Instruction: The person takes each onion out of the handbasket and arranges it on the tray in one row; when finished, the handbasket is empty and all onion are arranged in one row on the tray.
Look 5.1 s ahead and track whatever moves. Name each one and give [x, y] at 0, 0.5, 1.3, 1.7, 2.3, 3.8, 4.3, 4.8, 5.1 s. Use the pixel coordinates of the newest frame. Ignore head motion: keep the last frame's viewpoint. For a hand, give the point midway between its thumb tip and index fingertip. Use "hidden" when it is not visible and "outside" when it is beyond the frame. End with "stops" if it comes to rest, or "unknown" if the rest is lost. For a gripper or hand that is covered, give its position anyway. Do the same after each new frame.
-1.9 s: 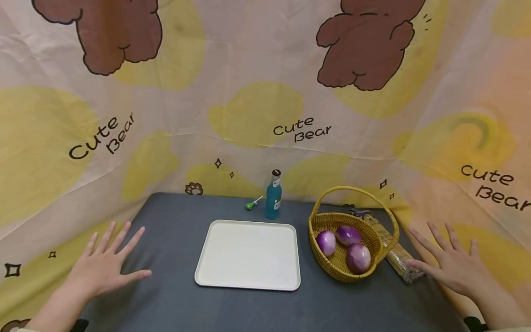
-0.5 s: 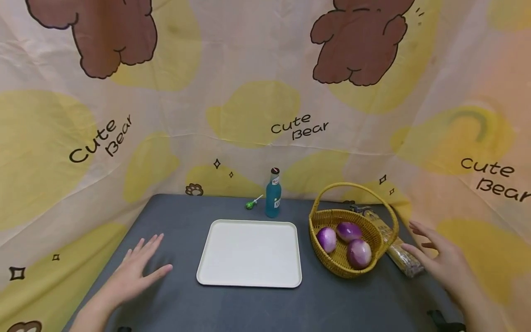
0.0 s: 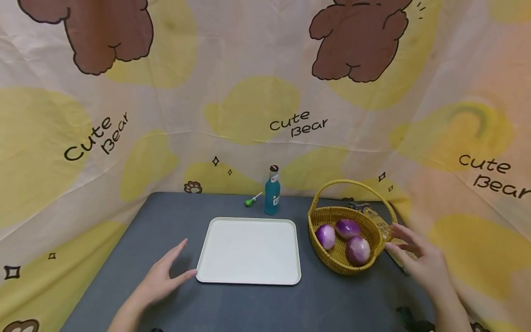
light purple onion: [325, 237] [325, 237] [325, 237] [325, 236] [323, 233] [298, 225] [284, 226] [271, 226] [264, 228]
left hand: [189, 256] [203, 258] [204, 265] unknown
right hand: [387, 237] [349, 236] [323, 233] [319, 233] [317, 231] [293, 226] [278, 226] [265, 227] [259, 228]

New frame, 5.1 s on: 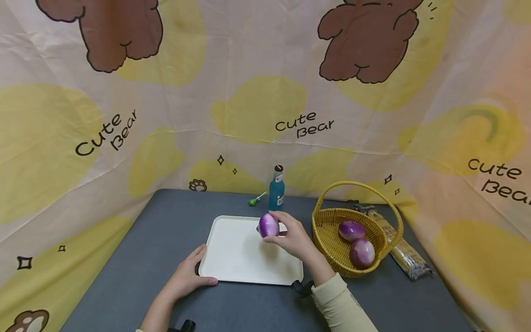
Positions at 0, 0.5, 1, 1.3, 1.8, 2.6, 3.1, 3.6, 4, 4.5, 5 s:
light purple onion: [268, 227] [261, 228] [250, 228] [242, 228] [233, 230] [223, 238] stops
right hand: [263, 227] [254, 228] [243, 228] [235, 228] [226, 229] [214, 236] [214, 236] [218, 235] [229, 229] [243, 222] [262, 219]

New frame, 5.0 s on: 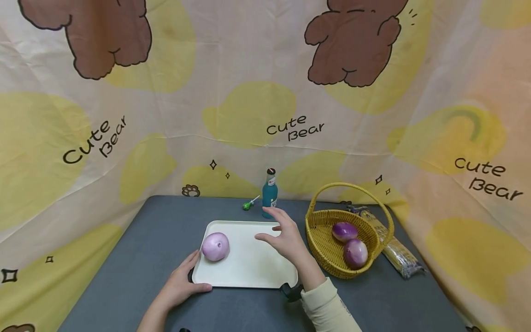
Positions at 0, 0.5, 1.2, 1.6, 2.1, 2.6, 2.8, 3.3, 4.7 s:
dark purple flat onion: [345, 231] [345, 231] [345, 231] [345, 231] hidden hidden hidden [340, 230] [332, 220]
right hand: [255, 222] [268, 221] [287, 218] [301, 215] [317, 209] [328, 212] [331, 214] [336, 223] [328, 217]

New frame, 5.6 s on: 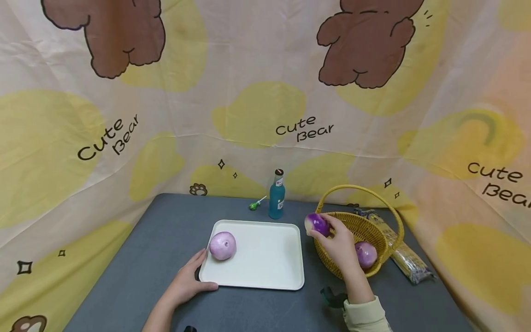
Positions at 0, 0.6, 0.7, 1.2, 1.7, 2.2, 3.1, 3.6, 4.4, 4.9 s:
dark purple flat onion: [317, 226] [299, 229] [297, 229] [286, 231] [272, 233] [263, 237] [255, 245] stops
right hand: [313, 224] [294, 229] [291, 229] [279, 230] [264, 233] [256, 236] [248, 245] [247, 244] [249, 247] [255, 246]

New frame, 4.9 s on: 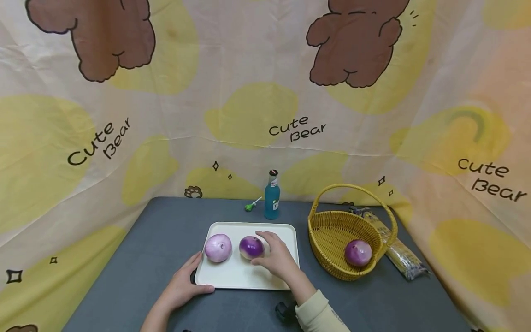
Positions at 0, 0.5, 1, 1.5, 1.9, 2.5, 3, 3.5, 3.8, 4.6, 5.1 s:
large round purple onion: [358, 253] [358, 253] [358, 253] [358, 253] [358, 253] [358, 253] [355, 251] [350, 251] [346, 240] [325, 232] [295, 236]
right hand: [250, 248] [257, 247] [275, 239] [294, 233] [310, 233] [336, 234] [342, 241] [344, 251] [342, 236] [320, 227] [290, 231]

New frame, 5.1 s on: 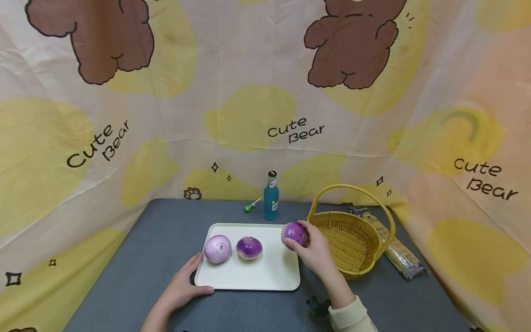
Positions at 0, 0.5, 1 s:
large round purple onion: [295, 236] [282, 240] [281, 243]
right hand: [289, 232] [275, 236] [275, 239]

